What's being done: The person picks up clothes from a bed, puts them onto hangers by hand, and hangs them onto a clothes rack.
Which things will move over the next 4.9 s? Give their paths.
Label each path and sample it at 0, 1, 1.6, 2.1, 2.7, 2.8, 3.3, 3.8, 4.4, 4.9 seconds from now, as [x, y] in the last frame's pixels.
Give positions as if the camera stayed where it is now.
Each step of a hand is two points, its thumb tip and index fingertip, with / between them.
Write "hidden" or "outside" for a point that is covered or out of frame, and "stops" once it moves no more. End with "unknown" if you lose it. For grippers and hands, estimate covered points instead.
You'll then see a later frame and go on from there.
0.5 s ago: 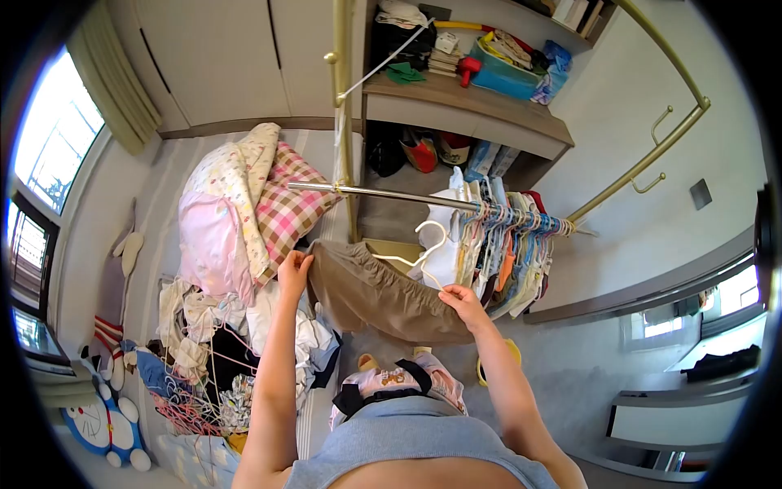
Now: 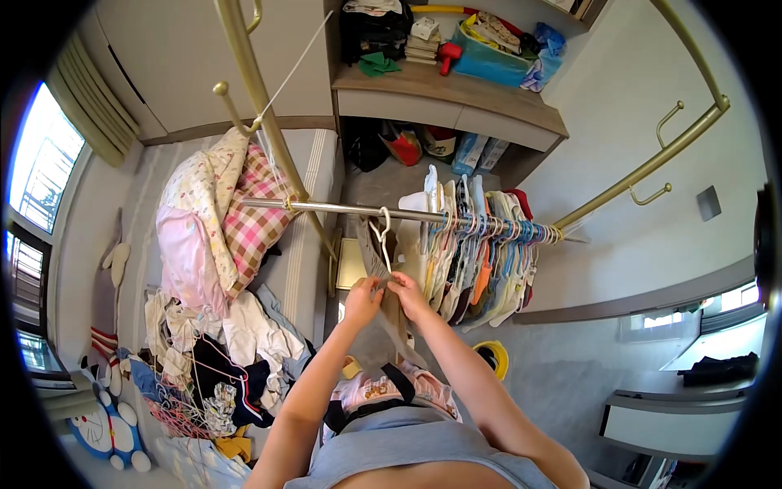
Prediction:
brown shorts: [389, 293] [399, 256] stops
white plastic hanger: [385, 244] [412, 242] hidden hidden hidden hidden hidden hidden hidden hidden
navy pants with red and white stripes: [250, 394] [250, 394] [250, 394] [234, 425] [239, 412] [230, 412] [217, 432] [214, 424] [238, 391] [218, 402]
left hand: [380, 293]/[378, 282] [320, 353]/[315, 348] [260, 451]/[259, 448] [257, 454]/[261, 452] [234, 414]/[235, 415] [230, 413]/[227, 416] [218, 445]/[200, 439] [211, 430]/[204, 428] [223, 429]/[220, 431] [203, 430]/[210, 432]
right hand: [388, 282]/[388, 273] [351, 297]/[355, 295] [257, 423]/[251, 422] [232, 436]/[228, 435] [218, 417]/[221, 411] [221, 413]/[223, 405] [197, 447]/[195, 453] [203, 420]/[204, 427] [206, 359]/[210, 357] [188, 348]/[190, 347]

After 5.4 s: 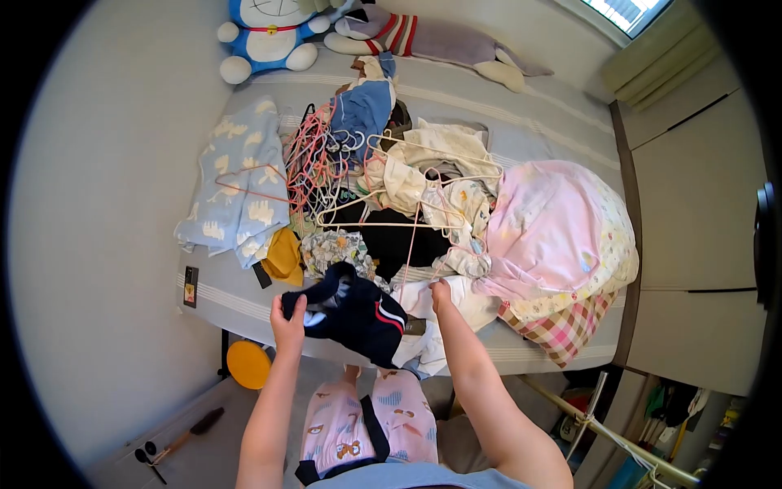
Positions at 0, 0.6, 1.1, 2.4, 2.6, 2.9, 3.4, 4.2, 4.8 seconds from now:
navy pants with red and white stripes: [354, 315] [355, 335] [299, 337] [283, 409] [288, 410] [292, 384] [283, 395] [422, 432] [502, 463]
pink plastic hanger: [415, 238] [465, 258] [405, 339] [401, 353] [394, 349] [351, 309] [326, 349] [465, 421] [527, 481]
left hand: [302, 295]/[296, 301] [314, 299]/[304, 294] [261, 270]/[243, 246] [328, 408]/[327, 397] [314, 410]/[314, 398] [233, 356]/[230, 344] [250, 378]/[248, 374] [370, 400]/[376, 377] [490, 409]/[500, 394]
right hand: [429, 284]/[437, 275] [472, 324]/[472, 326] [424, 409]/[423, 397] [404, 426]/[420, 422] [333, 404]/[361, 389] [347, 413]/[362, 397] [390, 423]/[401, 416] [469, 462]/[471, 459] outside

